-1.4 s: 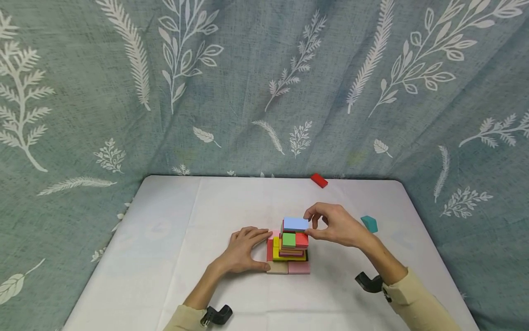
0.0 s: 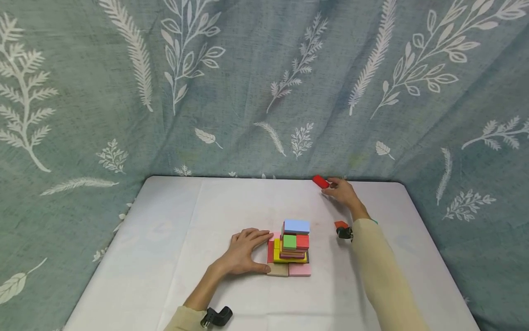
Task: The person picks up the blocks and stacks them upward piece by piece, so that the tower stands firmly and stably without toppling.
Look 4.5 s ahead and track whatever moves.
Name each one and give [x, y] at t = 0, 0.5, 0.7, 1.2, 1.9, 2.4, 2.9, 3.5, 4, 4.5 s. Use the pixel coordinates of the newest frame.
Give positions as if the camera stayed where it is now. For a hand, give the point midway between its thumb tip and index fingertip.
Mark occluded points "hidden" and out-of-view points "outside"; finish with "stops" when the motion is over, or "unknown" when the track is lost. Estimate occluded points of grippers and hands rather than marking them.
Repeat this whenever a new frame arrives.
red rectangular block: [321, 182] [320, 182] [319, 181] [305, 200] [302, 240] stops
right hand: [315, 185] [316, 187] [313, 185] [304, 204] [302, 241] [300, 241] [300, 240] [339, 224] [332, 228] [331, 227]

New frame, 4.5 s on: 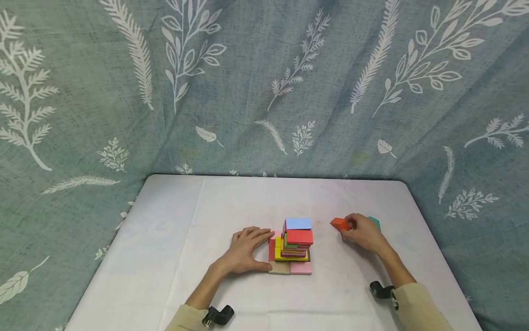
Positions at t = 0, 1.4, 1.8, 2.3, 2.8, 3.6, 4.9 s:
orange triangular block: [341, 224] [299, 221] stops
teal triangular block: [375, 222] [375, 222] [375, 222] [375, 222] [372, 224] [355, 216] [305, 238]
right hand: [333, 226] [294, 223] [293, 224] [313, 213] [362, 217] [347, 215] [298, 239]

